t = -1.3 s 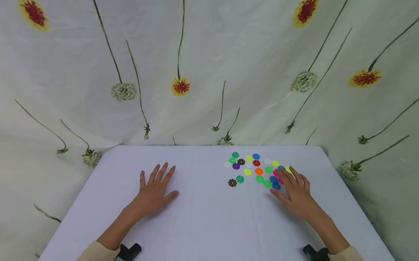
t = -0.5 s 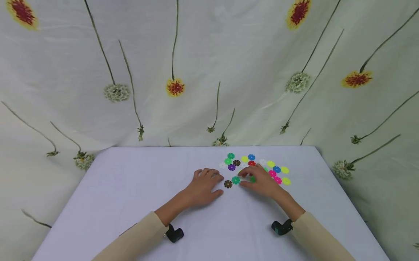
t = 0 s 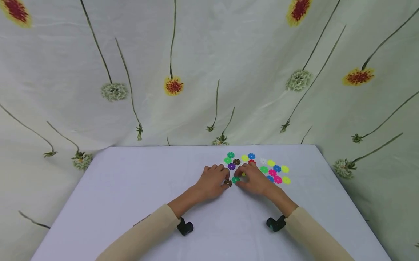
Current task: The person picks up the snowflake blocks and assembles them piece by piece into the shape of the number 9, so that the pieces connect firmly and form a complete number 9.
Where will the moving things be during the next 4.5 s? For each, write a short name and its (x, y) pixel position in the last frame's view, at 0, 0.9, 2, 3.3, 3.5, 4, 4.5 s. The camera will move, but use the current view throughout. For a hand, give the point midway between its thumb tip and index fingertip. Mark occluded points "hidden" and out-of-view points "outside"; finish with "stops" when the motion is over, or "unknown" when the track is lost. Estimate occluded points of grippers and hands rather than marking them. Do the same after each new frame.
brown snowflake block: (228, 183) (220, 182) (220, 187) (214, 194) (210, 193) (205, 192) (206, 192)
teal green snowflake block: (236, 180) (231, 178) (224, 183) (218, 187) (214, 188) (209, 186) (209, 186)
left hand: (220, 183) (212, 179) (211, 183) (209, 186) (204, 186) (200, 184) (200, 184)
right hand: (228, 180) (225, 178) (217, 182) (216, 182) (217, 175) (213, 163) (214, 164)

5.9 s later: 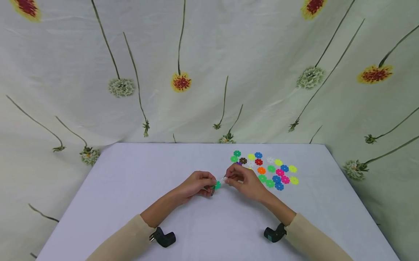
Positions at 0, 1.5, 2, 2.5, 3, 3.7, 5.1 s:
brown snowflake block: (213, 191) (209, 195) (208, 193) (208, 193) (209, 193) (211, 194) (217, 200)
purple snowflake block: (239, 164) hidden (238, 165) (234, 166) (229, 174) (224, 178) (222, 181)
right hand: (217, 178) (224, 171) (230, 165) (226, 166) (222, 172) (218, 175) (217, 177)

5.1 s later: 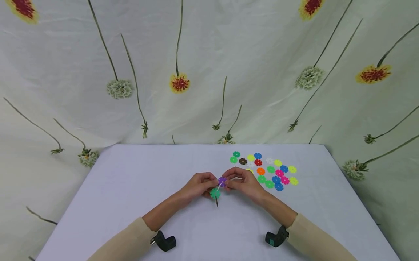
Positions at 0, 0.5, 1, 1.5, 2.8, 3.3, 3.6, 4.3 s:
light green snowflake block: (234, 159) (234, 159) (234, 159) hidden (232, 163) (226, 174) (224, 178) (223, 182)
right hand: (216, 178) (215, 180) (222, 174) (222, 164) (226, 161) (220, 172) (218, 177) (217, 180)

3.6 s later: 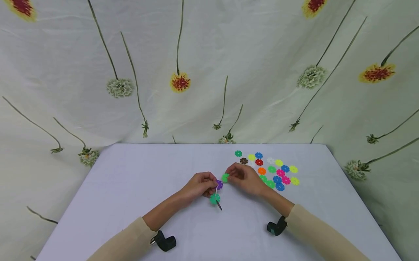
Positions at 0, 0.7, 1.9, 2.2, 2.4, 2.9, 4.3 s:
right hand: (219, 176) (218, 180) (220, 183) (222, 175) (223, 169) (230, 156) (228, 155)

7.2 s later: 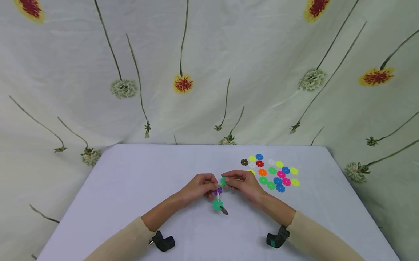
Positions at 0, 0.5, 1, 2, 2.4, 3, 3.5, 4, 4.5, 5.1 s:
brown snowflake block: (224, 211) (230, 214) (232, 215) (231, 216) (232, 215) (232, 215) (232, 216) (232, 217) (230, 219) (234, 224)
teal green snowflake block: (218, 205) (223, 210) (225, 213) (223, 214) (224, 214) (223, 213) (223, 214) (224, 215) (222, 217) (226, 221)
white snowflake block: (218, 198) (221, 202) (221, 205) (219, 207) (220, 207) (219, 206) (220, 208) (219, 208) (218, 210) (222, 214)
purple snowflake block: (219, 191) (218, 195) (218, 198) (215, 200) (216, 200) (215, 200) (216, 201) (216, 202) (215, 203) (218, 206)
light green snowflake block: (221, 187) (221, 188) (221, 191) (218, 192) (218, 193) (217, 193) (218, 193) (217, 195) (217, 196) (219, 199)
teal green snowflake block: (223, 182) (223, 182) (223, 185) (221, 187) (221, 186) (220, 187) (220, 187) (221, 188) (221, 191) (223, 193)
yellow snowflake block: (251, 172) (251, 172) (251, 172) (251, 172) (251, 172) (244, 174) (234, 180) (227, 184) stops
right hand: (216, 177) (217, 176) (217, 179) (242, 172) (242, 172) (236, 172) (226, 178) (220, 183) (219, 185) (220, 187)

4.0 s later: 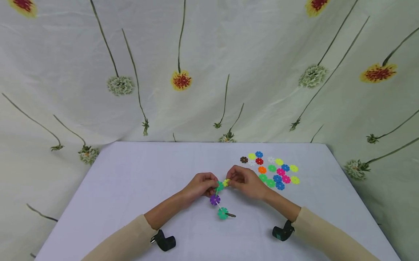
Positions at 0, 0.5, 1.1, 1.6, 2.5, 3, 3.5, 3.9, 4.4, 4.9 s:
brown snowflake block: (244, 159) (244, 159) (244, 159) (244, 159) (244, 159) (241, 161) (238, 170) (234, 177) (231, 182) (231, 183)
right hand: (219, 181) (218, 183) (219, 185) (224, 184) (236, 159) (235, 159) (231, 166) (228, 174) (224, 178) (223, 179)

